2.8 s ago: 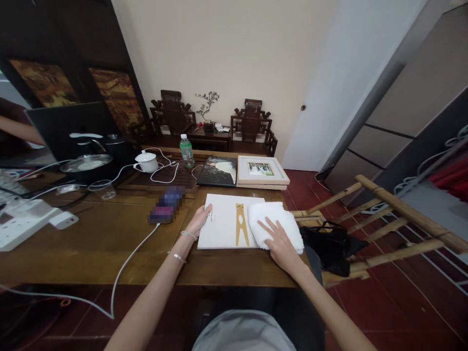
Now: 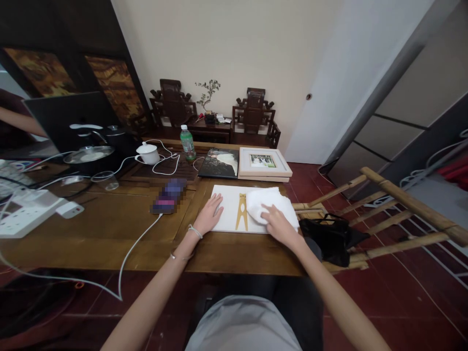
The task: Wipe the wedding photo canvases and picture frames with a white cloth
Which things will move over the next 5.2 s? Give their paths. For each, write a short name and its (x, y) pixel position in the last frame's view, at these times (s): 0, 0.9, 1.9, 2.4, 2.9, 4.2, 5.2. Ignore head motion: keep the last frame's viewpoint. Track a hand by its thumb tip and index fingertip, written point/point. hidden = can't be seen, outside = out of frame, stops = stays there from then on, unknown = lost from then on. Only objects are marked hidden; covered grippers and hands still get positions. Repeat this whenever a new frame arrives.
white cloth: (271, 208) (269, 200) (270, 203) (271, 206) (272, 212) (274, 217) (274, 216)
right hand: (273, 225)/(259, 220) (268, 214)/(257, 210) (271, 217)/(260, 215) (273, 216)/(264, 218) (273, 230)/(260, 228) (266, 236)/(259, 234) (266, 229)/(264, 230)

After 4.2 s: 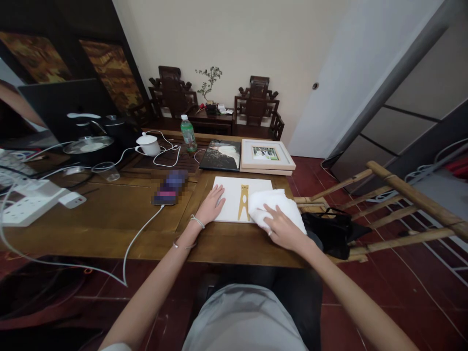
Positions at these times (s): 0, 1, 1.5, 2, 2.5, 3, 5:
white cloth: (276, 211) (276, 209) (271, 195) (273, 200) (253, 202) (250, 192) (234, 196)
left hand: (225, 199)/(226, 189) (225, 199)/(226, 189) (225, 199)/(226, 189) (225, 199)/(226, 190) (223, 198)/(226, 189) (223, 198)/(227, 189) (208, 186)/(213, 176)
right hand: (268, 229)/(261, 227) (268, 222)/(266, 223) (261, 205)/(258, 204) (263, 210)/(261, 211) (243, 221)/(235, 217) (240, 202)/(234, 198) (225, 216)/(218, 213)

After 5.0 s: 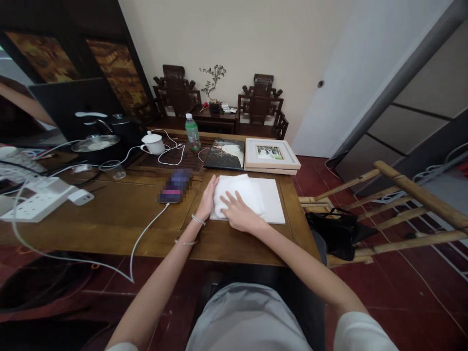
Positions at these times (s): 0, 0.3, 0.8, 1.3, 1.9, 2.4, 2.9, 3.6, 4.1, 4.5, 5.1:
white cloth: (238, 195) (251, 202) (236, 178) (276, 184) (276, 191) (277, 195) (279, 194) (284, 217) (274, 182) (283, 217) (264, 185)
left hand: (212, 185)/(217, 175) (226, 192)/(228, 185) (227, 196)/(232, 189) stops
right hand: (229, 215)/(222, 212) (242, 217)/(235, 216) (225, 182)/(222, 182) (273, 191)/(266, 193) (275, 200)/(269, 203) (276, 207)/(269, 209) (277, 203)/(272, 206) (286, 235)/(277, 239) (272, 189)/(265, 191) (285, 234)/(276, 239) (255, 194)/(246, 191)

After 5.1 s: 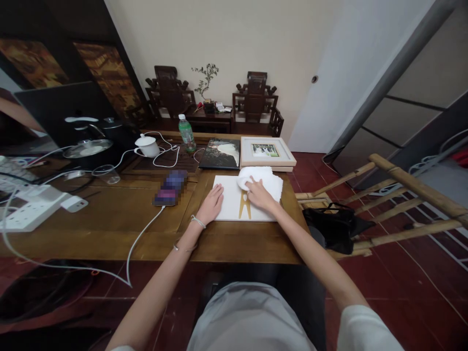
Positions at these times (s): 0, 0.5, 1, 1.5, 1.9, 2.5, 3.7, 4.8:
white cloth: (260, 183) (257, 210) (255, 190) (254, 195) (250, 195) (251, 186) (236, 177) (272, 185)
right hand: (252, 193)/(243, 190) (253, 231)/(241, 231) (248, 203)/(238, 201) (246, 207)/(238, 207) (238, 210)/(231, 207) (240, 196)/(233, 192) (225, 180)/(222, 180) (267, 196)/(263, 197)

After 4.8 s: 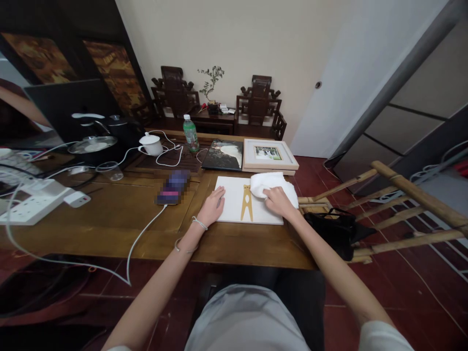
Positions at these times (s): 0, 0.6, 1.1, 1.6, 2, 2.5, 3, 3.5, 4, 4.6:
white cloth: (273, 188) (280, 222) (273, 187) (282, 224) (273, 189) (280, 219) (272, 186) (280, 211) (272, 187) (260, 224)
right hand: (269, 199)/(264, 200) (277, 249)/(267, 249) (268, 201)/(260, 197) (286, 249)/(269, 248) (274, 203)/(262, 199) (283, 241)/(266, 241) (271, 195)/(261, 193) (283, 229)/(269, 229) (268, 196)/(259, 193) (257, 246)/(241, 245)

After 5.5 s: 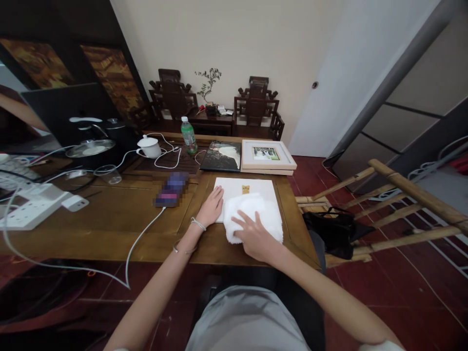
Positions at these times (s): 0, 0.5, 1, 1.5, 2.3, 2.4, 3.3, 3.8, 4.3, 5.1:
white cloth: (253, 218) (249, 187) (251, 219) (245, 189) (247, 184) (243, 182) (282, 217) (272, 184) (279, 210) (283, 220)
right hand: (248, 238)/(234, 237) (243, 197)/(231, 194) (248, 242)/(231, 241) (237, 200)/(227, 197) (240, 190)/(231, 189) (234, 188)/(226, 187) (285, 238)/(271, 238) (270, 193)/(261, 192) (282, 229)/(269, 229) (286, 241)/(272, 241)

